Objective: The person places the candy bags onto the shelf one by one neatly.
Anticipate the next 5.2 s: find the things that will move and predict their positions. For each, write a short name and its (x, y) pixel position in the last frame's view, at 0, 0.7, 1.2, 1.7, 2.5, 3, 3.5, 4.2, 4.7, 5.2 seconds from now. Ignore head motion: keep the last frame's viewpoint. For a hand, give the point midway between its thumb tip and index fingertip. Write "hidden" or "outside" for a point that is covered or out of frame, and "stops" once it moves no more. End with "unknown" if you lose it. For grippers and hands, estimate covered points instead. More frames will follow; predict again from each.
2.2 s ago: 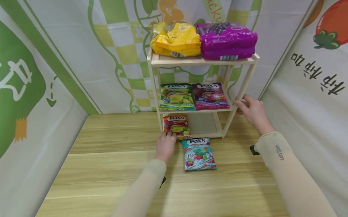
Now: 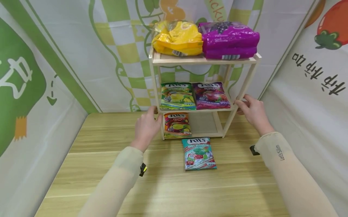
teal Fox's Mint Blossom candy bag: (199, 153) (199, 153) (199, 153) (199, 153) (199, 153) (199, 154) (197, 154) (202, 156) (207, 151) (207, 143)
right hand: (229, 100) (229, 101) (222, 115) (219, 129) (204, 145) (202, 147) (200, 151) (205, 150) (209, 147) (211, 140)

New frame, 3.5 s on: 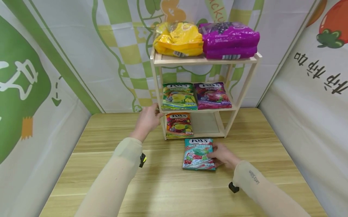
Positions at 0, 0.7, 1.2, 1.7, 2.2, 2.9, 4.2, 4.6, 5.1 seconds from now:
teal Fox's Mint Blossom candy bag: (199, 154) (204, 155) (209, 151) (209, 143) (207, 139) (207, 138) (208, 134) (208, 131) (206, 130)
right hand: (202, 151) (207, 149) (211, 146) (213, 140) (211, 136) (212, 134) (213, 133) (209, 135) (208, 135)

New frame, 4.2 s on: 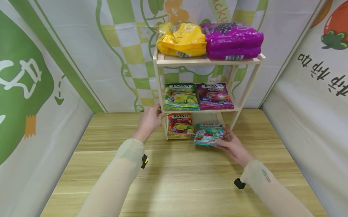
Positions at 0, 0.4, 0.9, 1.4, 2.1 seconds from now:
teal Fox's Mint Blossom candy bag: (210, 134) (210, 132) (208, 130) (207, 127) hidden

